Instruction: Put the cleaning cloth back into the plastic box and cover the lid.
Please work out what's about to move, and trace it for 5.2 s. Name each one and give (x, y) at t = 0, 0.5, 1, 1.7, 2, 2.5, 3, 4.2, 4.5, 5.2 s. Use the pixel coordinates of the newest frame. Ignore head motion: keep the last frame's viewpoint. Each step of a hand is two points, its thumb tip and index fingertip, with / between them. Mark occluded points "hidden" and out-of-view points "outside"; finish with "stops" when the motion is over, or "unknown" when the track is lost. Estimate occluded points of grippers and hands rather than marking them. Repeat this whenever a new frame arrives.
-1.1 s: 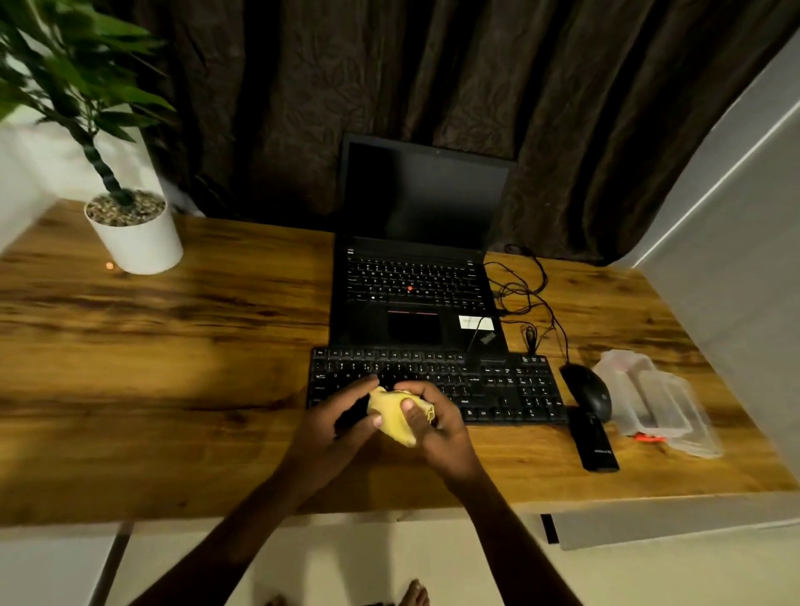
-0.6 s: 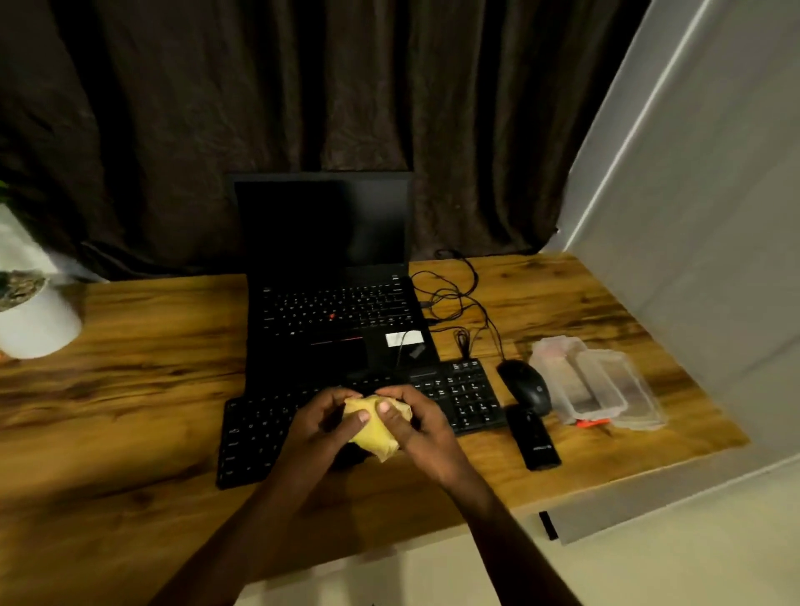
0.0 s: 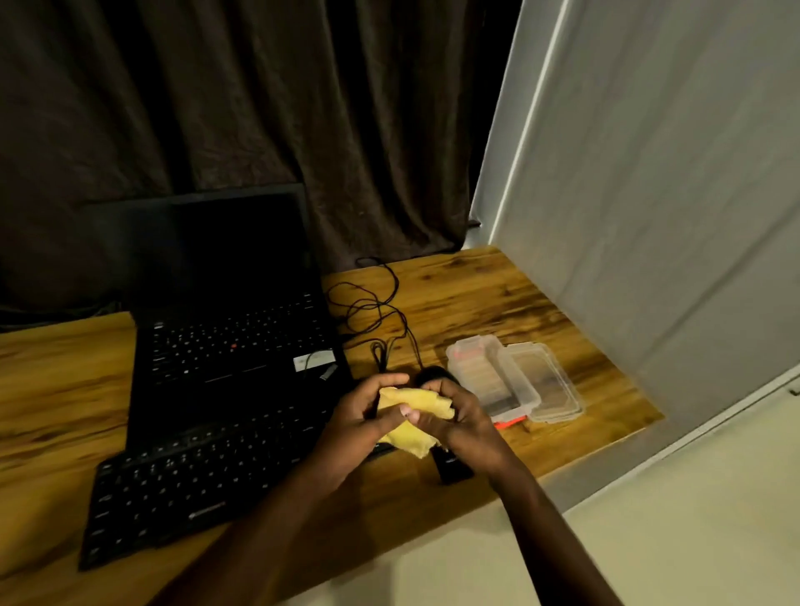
yellow cleaning cloth: (414, 419) (491, 376) (489, 383) (496, 372) (499, 387) (513, 376) stops
flat black rectangular device: (450, 461) (450, 461) (450, 461) (450, 461) (450, 461) (449, 444) (451, 433) (490, 386) stops
left hand: (411, 411)/(410, 384) (480, 362)/(471, 365) (484, 367)/(479, 357) (478, 383)/(468, 386) (482, 378)/(479, 383) (441, 378)/(446, 373) (429, 380)/(436, 369) (459, 397)/(472, 363) stops
right hand: (411, 412)/(417, 399) (500, 355)/(501, 344) (490, 392)/(493, 379) (486, 418)/(485, 401) (505, 380)/(495, 378) (446, 446)/(456, 422) (444, 442)/(463, 404) (539, 364)/(547, 355) (530, 419)/(561, 377) (551, 384)/(568, 373)

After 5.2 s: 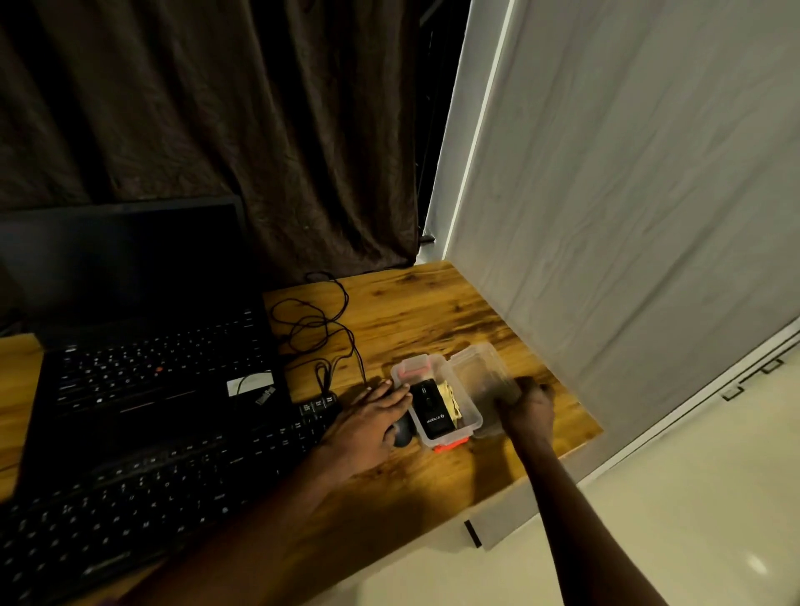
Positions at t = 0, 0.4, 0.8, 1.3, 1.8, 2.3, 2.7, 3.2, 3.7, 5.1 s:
clear plastic lid: (485, 385) (434, 376) (428, 395) (438, 394) (441, 398) (442, 399) (443, 400) (441, 399) (437, 397) (433, 400)
left hand: (399, 419)/(412, 380) (395, 423)/(411, 383) (385, 395)/(387, 359) (418, 392)/(408, 362) (447, 427)/(409, 379) (443, 427)/(412, 374) (442, 423)/(413, 373) (441, 424)/(411, 374) (435, 390)/(411, 376) (397, 373)/(388, 352)
right hand: (493, 402)/(509, 390) (433, 403)/(443, 379) (416, 448)/(423, 401) (419, 446)/(422, 410) (494, 415)/(482, 408) (474, 450)/(477, 426) (465, 433)/(481, 402) (465, 435)/(457, 405) (440, 418)/(464, 391) (434, 410)/(459, 395)

